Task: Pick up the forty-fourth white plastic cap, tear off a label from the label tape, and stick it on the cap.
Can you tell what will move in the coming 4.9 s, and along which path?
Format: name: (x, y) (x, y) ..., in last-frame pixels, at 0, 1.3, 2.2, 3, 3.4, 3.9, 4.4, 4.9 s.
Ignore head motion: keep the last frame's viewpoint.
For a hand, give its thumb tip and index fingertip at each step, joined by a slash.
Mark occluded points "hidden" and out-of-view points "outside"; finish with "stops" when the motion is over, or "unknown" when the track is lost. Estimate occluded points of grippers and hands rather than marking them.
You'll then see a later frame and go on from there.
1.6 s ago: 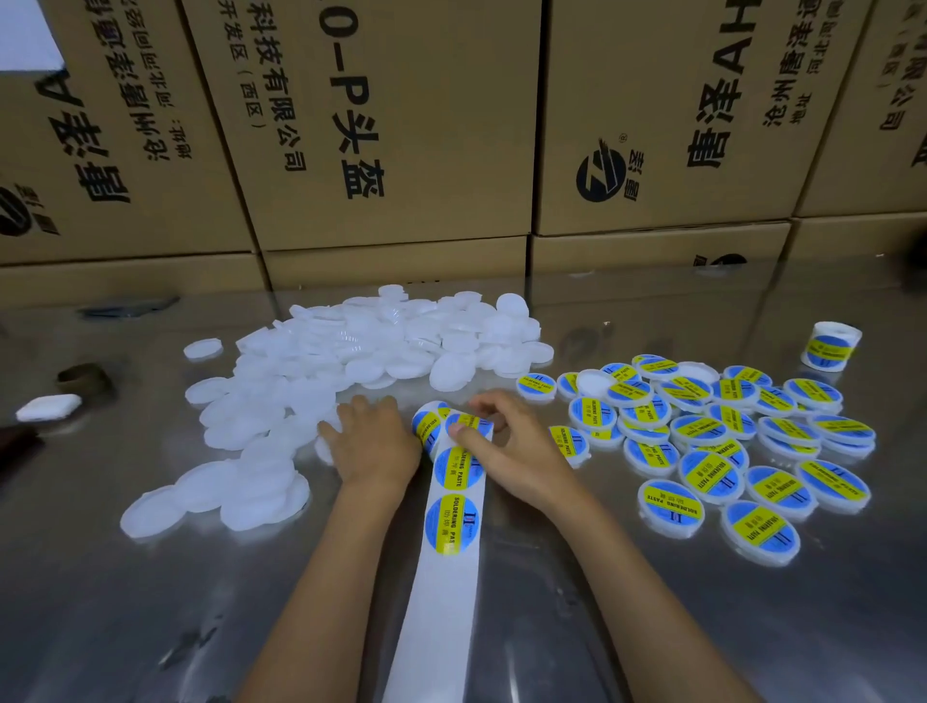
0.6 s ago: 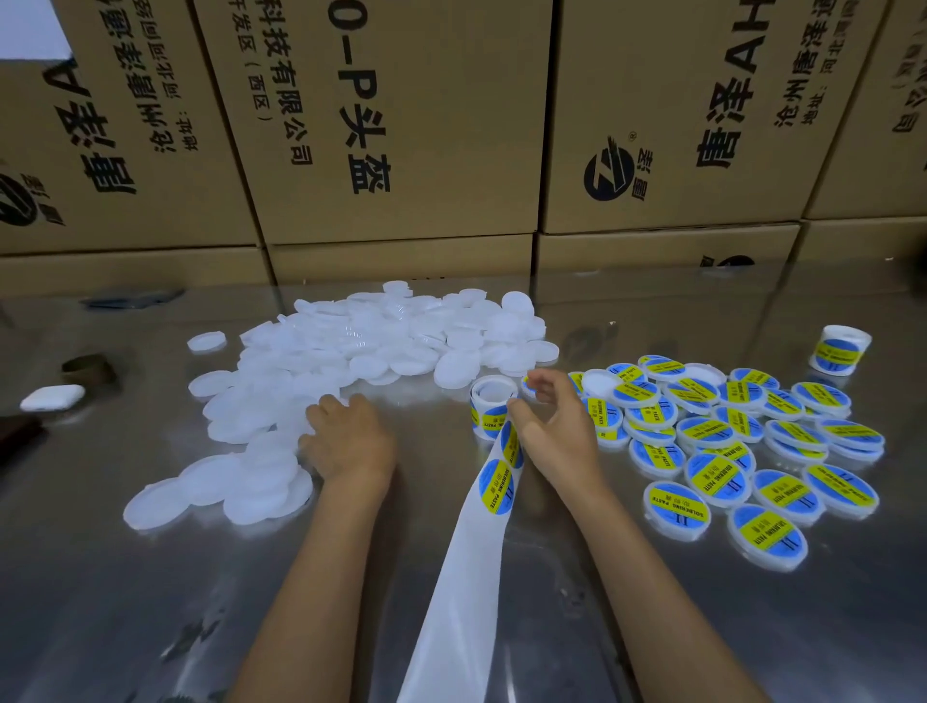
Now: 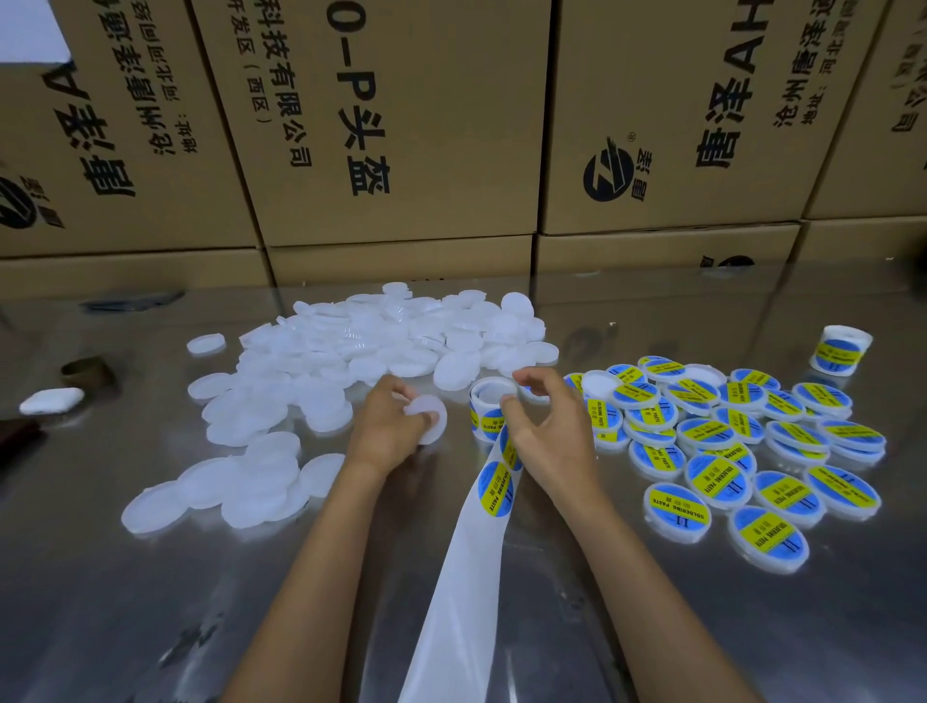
label tape roll with trailing white backing strip: (478, 536) (434, 533) (438, 535) (475, 524) stops
white plastic cap: (424, 419) (469, 420) (480, 429) (448, 383) (474, 378) (485, 382) stops
round blue and yellow label: (495, 488) (486, 482) (496, 485) (517, 401) (486, 377) (489, 383) stops
left hand: (436, 412)/(418, 398) (496, 431)/(493, 403) (505, 451)/(507, 410) (439, 384)/(464, 353) (465, 361)/(492, 344) (472, 369)/(502, 345) (477, 379)/(503, 345) (479, 382)/(501, 350)
right hand: (507, 396)/(514, 375) (475, 465)/(508, 431) (501, 479)/(517, 475) (520, 409)/(541, 398) (475, 379)/(505, 374) (478, 385)/(510, 378) (480, 384)/(512, 382) (478, 384)/(513, 388)

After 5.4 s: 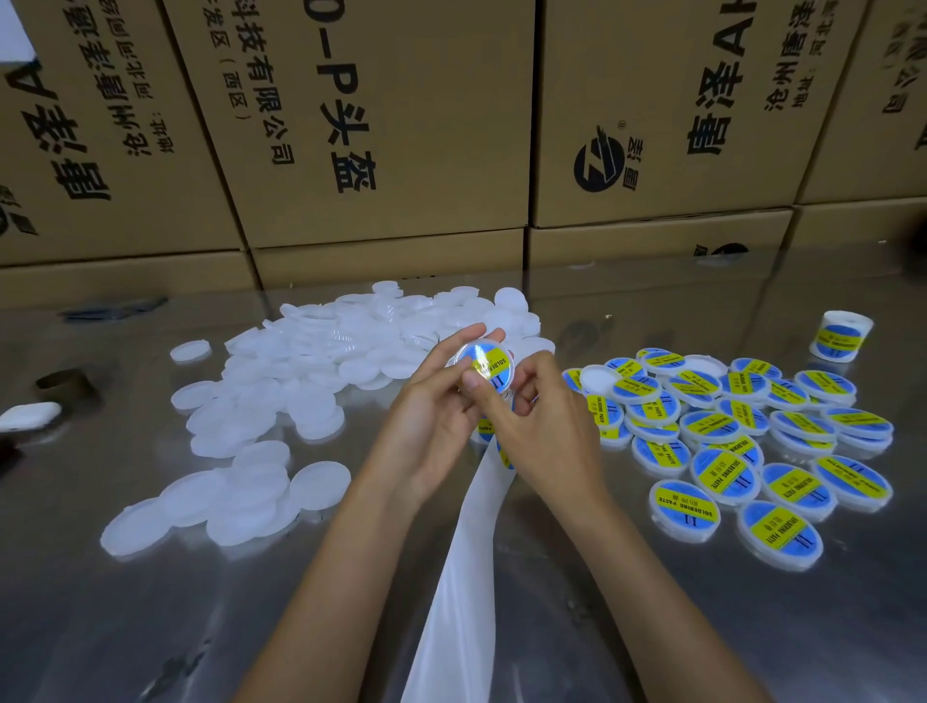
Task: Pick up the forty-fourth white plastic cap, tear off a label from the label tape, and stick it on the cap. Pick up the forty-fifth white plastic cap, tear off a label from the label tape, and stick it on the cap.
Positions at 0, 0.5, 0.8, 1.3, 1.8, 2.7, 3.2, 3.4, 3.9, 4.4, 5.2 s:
white plastic cap: (482, 370) (506, 370) (485, 373) (510, 394) (490, 391) (480, 391) (503, 381) (497, 385) (558, 362) (658, 410) (658, 410)
round blue and yellow label: (484, 370) (506, 370) (485, 373) (510, 394) (490, 391) (480, 391) (503, 381) (497, 384) (558, 360) (658, 409) (658, 409)
left hand: (472, 360)/(488, 328) (504, 396)/(495, 333) (481, 370)/(469, 351) (519, 401)/(507, 366) (472, 357)/(487, 361) (474, 362)/(470, 366) (502, 401)/(496, 350) (498, 394)/(485, 357) (435, 365)/(455, 355) (427, 389)/(445, 376) (322, 412)/(302, 385)
right hand: (471, 374)/(518, 390) (531, 357)/(534, 417) (510, 358)/(518, 416) (537, 358)/(535, 415) (509, 374)/(501, 428) (479, 393)/(496, 443) (523, 381)/(506, 435) (516, 379)/(508, 436) (550, 374)/(540, 409) (598, 390)/(578, 386) (577, 399)/(562, 397)

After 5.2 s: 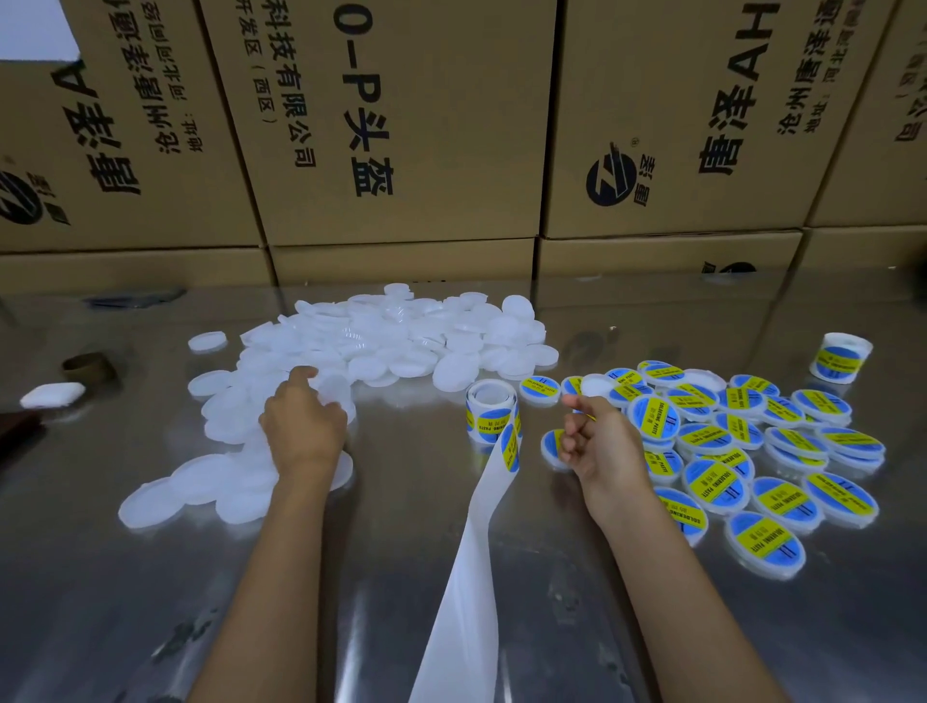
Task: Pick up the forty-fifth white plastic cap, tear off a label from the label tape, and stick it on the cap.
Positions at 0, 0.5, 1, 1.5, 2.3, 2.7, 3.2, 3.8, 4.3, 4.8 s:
label tape roll with trailing white backing strip: (478, 528) (479, 519) (444, 517) (440, 514) (448, 513) (476, 511) stops
white plastic cap: (330, 391) (467, 383) (478, 398) (495, 400) (478, 393) (470, 381) (513, 384) (516, 383) (473, 375) (504, 390)
round blue and yellow label: (510, 446) (509, 448) (484, 449) (490, 448) (482, 448) (514, 403) (520, 387) (519, 385) (473, 375) (504, 390)
left hand: (331, 405)/(313, 379) (460, 387)/(463, 349) (468, 404)/(483, 372) (486, 406)/(500, 373) (470, 401)/(482, 363) (465, 388)/(471, 352) (486, 390)/(521, 354) (500, 391)/(517, 351) (474, 385)/(468, 350) (491, 360)/(482, 376)
right hand: (576, 405)/(561, 402) (507, 435)/(512, 405) (471, 452)/(506, 415) (482, 443)/(512, 441) (480, 451)/(500, 451) (512, 404)/(530, 399) (514, 388)/(543, 382) (521, 386)/(539, 383) (527, 393)/(523, 374) (498, 386)/(499, 389)

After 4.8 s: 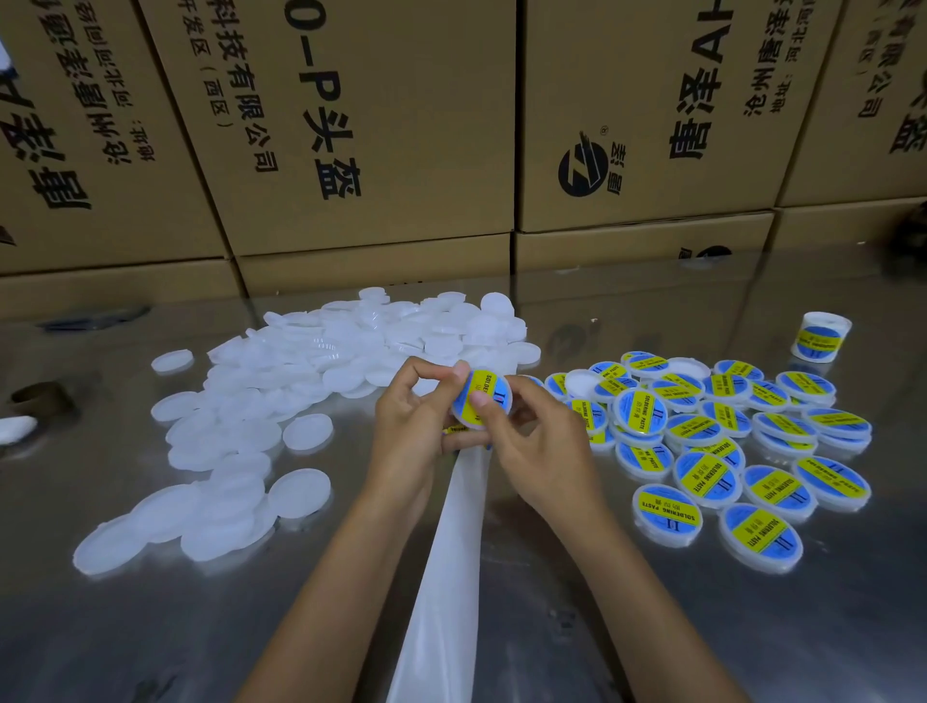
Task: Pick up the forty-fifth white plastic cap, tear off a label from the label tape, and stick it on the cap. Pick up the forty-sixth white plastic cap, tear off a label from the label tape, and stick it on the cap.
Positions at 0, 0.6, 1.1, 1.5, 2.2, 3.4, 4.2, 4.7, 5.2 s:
white plastic cap: (481, 399) (489, 405) (488, 402) (495, 406) (496, 411) (480, 404) (634, 465) stops
white plastic cap: (307, 432) (307, 432) (307, 432) (307, 432) (307, 432) (307, 432) (307, 432) (299, 423) (351, 410)
round blue and yellow label: (481, 399) (489, 405) (488, 402) (495, 406) (496, 411) (479, 404) (634, 464) stops
left hand: (468, 365)/(460, 382) (490, 412)/(483, 377) (480, 386)/(461, 396) (493, 401)/(484, 380) (488, 402)/(495, 380) (467, 411)/(476, 379) (417, 392)/(435, 375) (333, 440)/(315, 426) (360, 401)/(352, 390)
right hand: (476, 392)/(478, 394) (524, 377)/(504, 398) (499, 387)/(494, 381) (518, 378)/(497, 386) (514, 375)/(501, 404) (500, 387)/(496, 388) (598, 402)/(590, 400) (559, 403)/(545, 400) (491, 414)/(495, 378)

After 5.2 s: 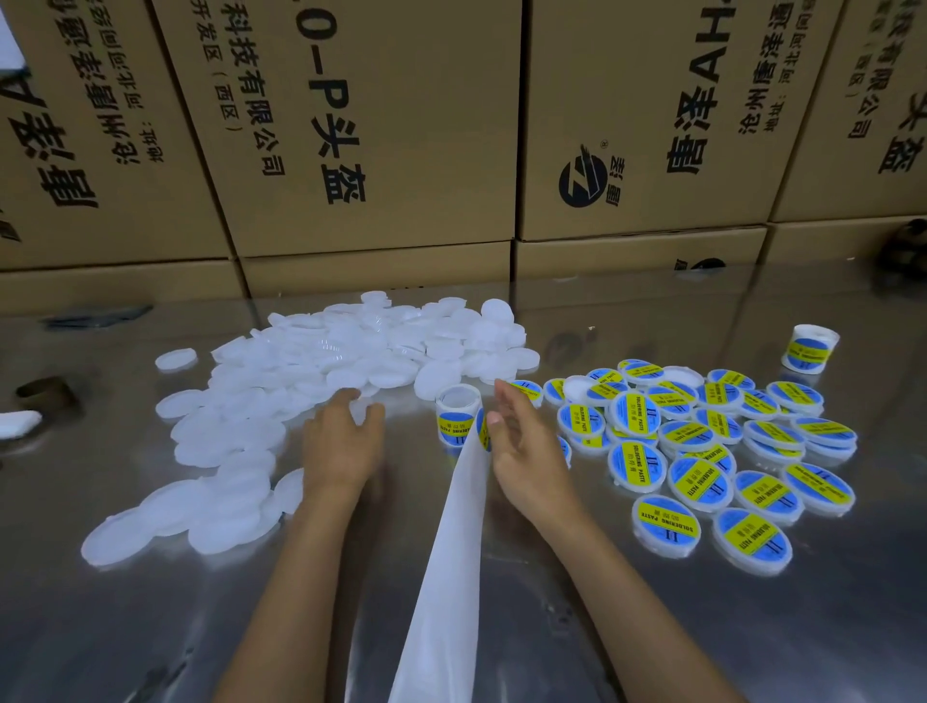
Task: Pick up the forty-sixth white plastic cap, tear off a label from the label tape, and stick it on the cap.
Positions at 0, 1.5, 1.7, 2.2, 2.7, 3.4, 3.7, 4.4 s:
label tape roll with trailing white backing strip: (463, 525) (413, 529) (414, 527) (470, 520) stops
white plastic cap: (356, 410) (467, 397) (461, 397) (453, 389) (493, 388) (499, 399) (488, 392) (494, 386)
round blue and yellow label: (484, 429) (476, 450) (482, 450) (498, 428) (500, 400) (504, 400) (492, 392) (496, 385)
left hand: (365, 402)/(356, 391) (463, 389)/(459, 398) (458, 389)/(453, 401) (450, 386)/(462, 381) (472, 395)/(498, 357) (489, 398)/(512, 367) (475, 398)/(500, 364) (479, 387)/(494, 354)
right hand: (493, 416)/(496, 382) (466, 444)/(489, 440) (471, 444)/(496, 445) (500, 422)/(512, 420) (493, 400)/(514, 394) (491, 404)/(519, 397) (481, 399)/(521, 387) (486, 394)/(503, 424)

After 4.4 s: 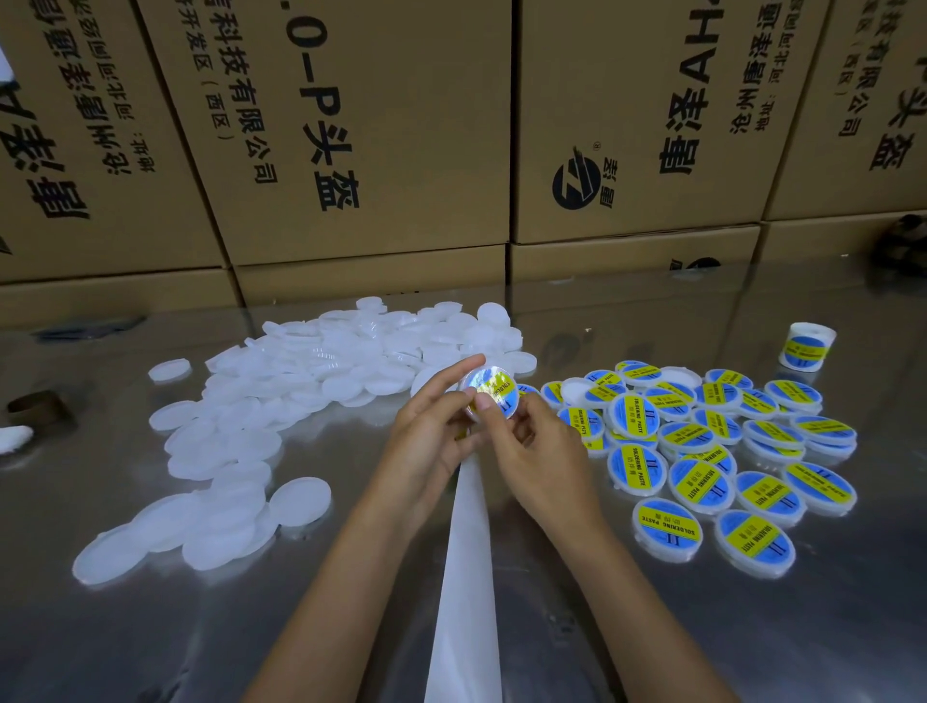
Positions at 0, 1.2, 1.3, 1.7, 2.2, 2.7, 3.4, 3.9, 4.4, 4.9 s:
white plastic cap: (490, 393) (482, 403) (485, 411) (502, 408) (495, 411) (498, 422) (490, 410) (495, 420) (483, 401) (605, 394)
round blue and yellow label: (492, 391) (482, 403) (487, 409) (502, 408) (495, 411) (496, 422) (490, 410) (495, 420) (483, 401) (606, 392)
left hand: (475, 393)/(490, 359) (476, 395)/(460, 392) (473, 386)/(465, 395) (494, 406)/(487, 383) (499, 414)/(487, 383) (484, 394)/(489, 396) (488, 402)/(477, 391) (471, 376)/(490, 393) (470, 387)/(477, 371) (395, 389)/(421, 379)
right hand: (482, 400)/(501, 430) (470, 405)/(485, 422) (478, 402)/(494, 436) (517, 386)/(506, 445) (518, 385)/(504, 443) (503, 392)/(526, 458) (493, 397)/(508, 442) (492, 398)/(509, 439) (496, 390)/(504, 450) (594, 398)/(563, 399)

